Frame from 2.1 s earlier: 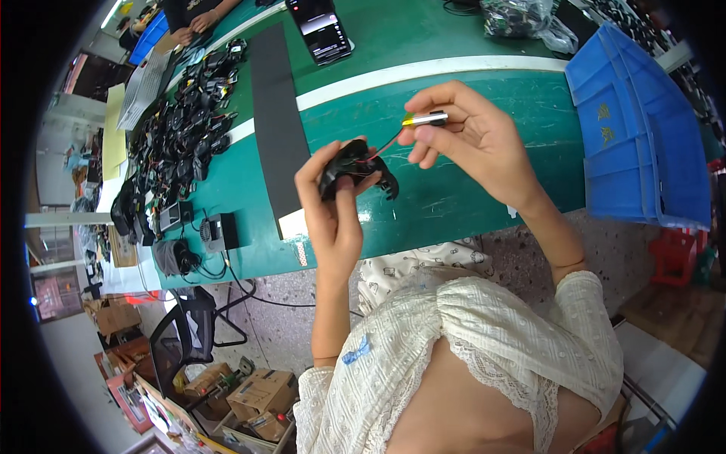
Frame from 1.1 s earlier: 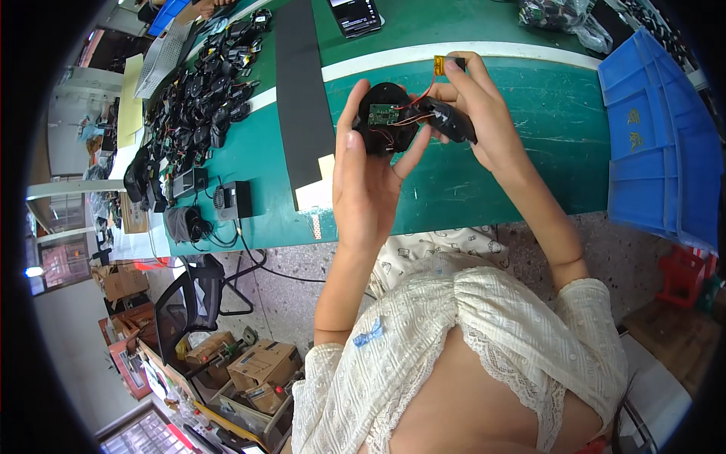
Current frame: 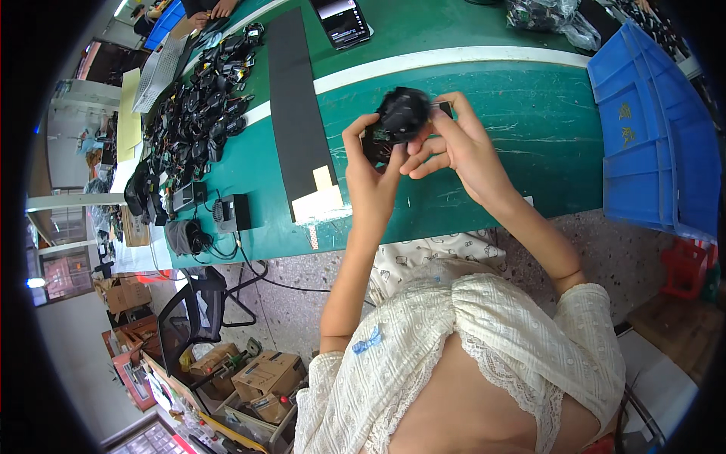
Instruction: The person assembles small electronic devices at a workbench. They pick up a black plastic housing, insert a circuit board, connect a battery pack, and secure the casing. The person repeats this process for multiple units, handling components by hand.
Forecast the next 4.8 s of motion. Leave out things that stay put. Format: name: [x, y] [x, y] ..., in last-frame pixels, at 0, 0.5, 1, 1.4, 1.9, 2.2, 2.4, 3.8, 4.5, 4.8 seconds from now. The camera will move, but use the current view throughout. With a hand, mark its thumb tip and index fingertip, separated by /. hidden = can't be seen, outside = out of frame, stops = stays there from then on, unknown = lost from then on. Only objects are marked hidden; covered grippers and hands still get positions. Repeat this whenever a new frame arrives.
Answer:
black plastic device housing with wired cover and battery: [388, 132] [392, 139] [376, 150] [374, 155] [364, 154] [367, 143] [363, 144] [368, 153] [377, 144] [372, 144]
left hand: [401, 142]/[375, 117] [398, 144]/[389, 122] [362, 137]/[374, 125] [366, 139]/[373, 132] [384, 170]/[361, 124] [406, 165]/[341, 122] [404, 158]/[331, 131] [394, 175]/[345, 129] [371, 142]/[376, 117] [383, 141]/[376, 116]
right hand: [435, 109]/[429, 111] [429, 109]/[433, 103] [431, 147]/[431, 135] [447, 160]/[449, 147] [450, 127]/[454, 110] [419, 146]/[422, 129] [415, 153]/[413, 129] [404, 150]/[403, 137] [421, 150]/[414, 129] [409, 147]/[411, 134]

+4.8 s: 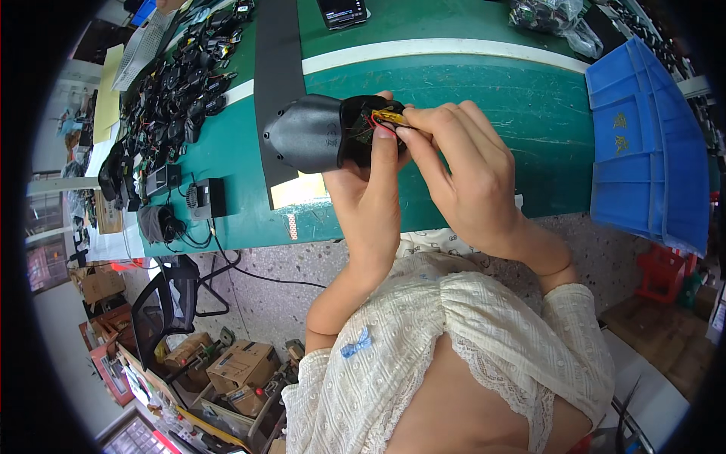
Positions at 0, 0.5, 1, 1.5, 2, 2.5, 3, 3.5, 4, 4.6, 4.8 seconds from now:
black plastic device housing with wired cover and battery: [370, 131] [369, 134] [369, 138] [361, 135] [364, 140] [364, 149] [366, 154] [362, 147] [360, 150] stops
left hand: [383, 128]/[375, 100] [376, 136]/[367, 102] [384, 146]/[375, 107] [368, 141]/[353, 97] [371, 157]/[338, 97] [380, 168]/[342, 105] [355, 196]/[352, 101] [358, 145]/[338, 102] [357, 152]/[342, 108] [363, 151]/[329, 106] [366, 151]/[332, 106]
right hand: [410, 137]/[416, 122] [407, 132]/[407, 118] [405, 160]/[403, 126] [398, 131]/[395, 116] [393, 144]/[396, 107] [394, 148]/[389, 122] [402, 142]/[387, 122] [396, 152]/[403, 129] [399, 154]/[396, 124] [386, 155]/[397, 131] [384, 152]/[395, 131]

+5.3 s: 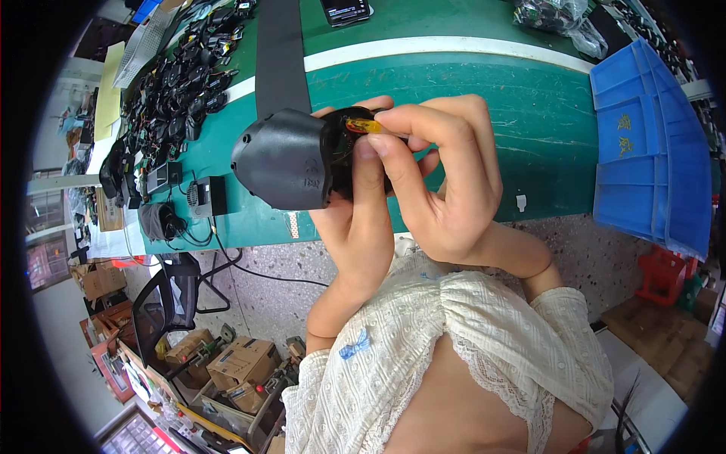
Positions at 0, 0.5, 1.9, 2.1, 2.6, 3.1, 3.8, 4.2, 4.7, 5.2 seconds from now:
black plastic device housing with wired cover and battery: [352, 145] [350, 145] hidden hidden [329, 127] [327, 136] [331, 131] [344, 137] [340, 141] [351, 152]
left hand: [367, 144]/[339, 106] [363, 142]/[327, 105] [366, 149]/[336, 119] [370, 147]/[344, 114] [331, 133]/[313, 86] [301, 116]/[313, 90] [265, 140]/[308, 84] [355, 137]/[349, 100] [355, 141]/[330, 93] [384, 161]/[350, 102]
right hand: [381, 142]/[392, 121] [378, 138]/[392, 119] [385, 159]/[383, 129] [387, 163]/[383, 132] [408, 128]/[404, 74] [421, 117]/[413, 83] [419, 137]/[413, 100] [355, 127]/[341, 58] [387, 128]/[362, 83] [384, 130]/[352, 95]

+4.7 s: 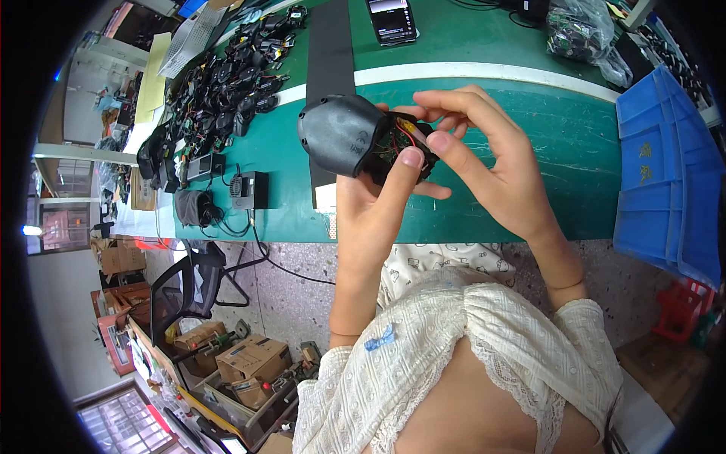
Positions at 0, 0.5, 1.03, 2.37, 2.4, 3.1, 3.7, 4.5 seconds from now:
black plastic device housing with wired cover and battery: [397, 148] [406, 158] [458, 179] [466, 172] [479, 179] [624, 252] [666, 155] hidden
left hand: [411, 149]/[389, 107] [433, 168]/[407, 116] [496, 207]/[488, 181] [486, 187]/[474, 155] [498, 201]/[480, 160] [590, 241]/[599, 229] [458, 169]/[462, 157] [474, 182]/[479, 166]
right hand: [438, 141]/[420, 101] [437, 141]/[409, 110] [489, 193]/[463, 147] [501, 169]/[492, 134] [505, 172]/[499, 138] [652, 276]/[657, 254] [665, 148]/[666, 147] [531, 128]/[533, 106]

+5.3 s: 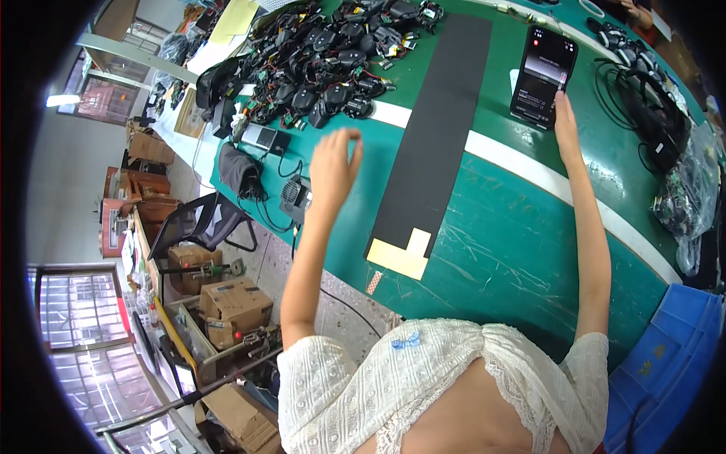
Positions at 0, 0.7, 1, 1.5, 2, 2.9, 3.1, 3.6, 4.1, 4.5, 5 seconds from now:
black plastic device housing with wired cover and battery: [356, 108] [357, 96] [359, 113] [413, 134] [489, 309] [548, 295] [536, 311] [521, 396] [532, 379] [518, 370] [532, 358]
left hand: [359, 144]/[355, 136] [360, 93]/[356, 81] [336, 100]/[358, 87] [401, 120]/[423, 109] [472, 283]/[468, 234] [467, 248]/[480, 226] [463, 273]/[463, 234] [458, 368]/[454, 348] [525, 346]/[534, 341] [515, 314]/[530, 305] [509, 321]/[517, 307]
right hand: [559, 92]/[550, 88] [558, 89]/[541, 90] [553, 90]/[538, 88] [542, 135]/[548, 119] [494, 291]/[520, 247] [572, 289]/[575, 257] [562, 301]/[560, 269] [545, 372]/[543, 348] [547, 353]/[551, 340] [500, 399]/[531, 325] [521, 370]/[565, 311]

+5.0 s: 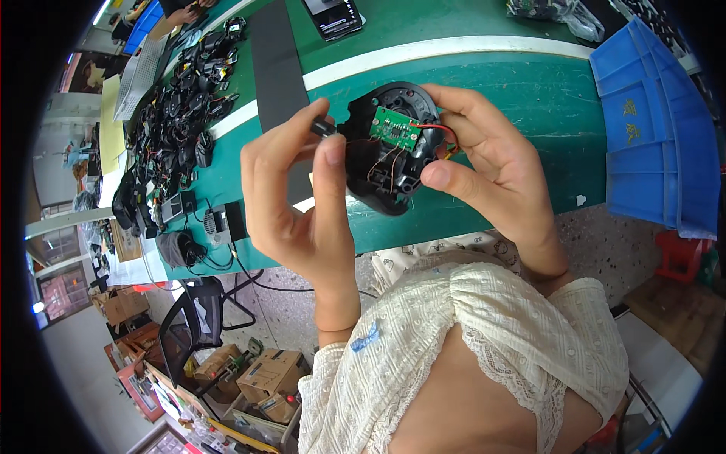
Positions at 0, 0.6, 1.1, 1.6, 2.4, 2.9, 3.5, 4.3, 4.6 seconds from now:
black plastic device housing with wired cover and battery: [390, 138] [368, 126] [334, 126] [361, 138] [403, 156] [403, 162] [377, 129] [345, 161] [344, 150]
left hand: [338, 132]/[313, 109] [287, 123]/[385, 83] [285, 128]/[340, 93] [333, 124]/[374, 119] [360, 136]/[410, 143] [357, 144]/[407, 144] [338, 128]/[379, 121] [262, 176]/[360, 118] [268, 164]/[361, 109]
right hand: [424, 174]/[413, 93] [403, 125]/[398, 83] [377, 197]/[381, 150] [418, 74]/[387, 94] [386, 139]/[380, 126] [391, 152]/[384, 135] [390, 164]/[364, 139] [416, 190]/[391, 168] [409, 190]/[382, 174]

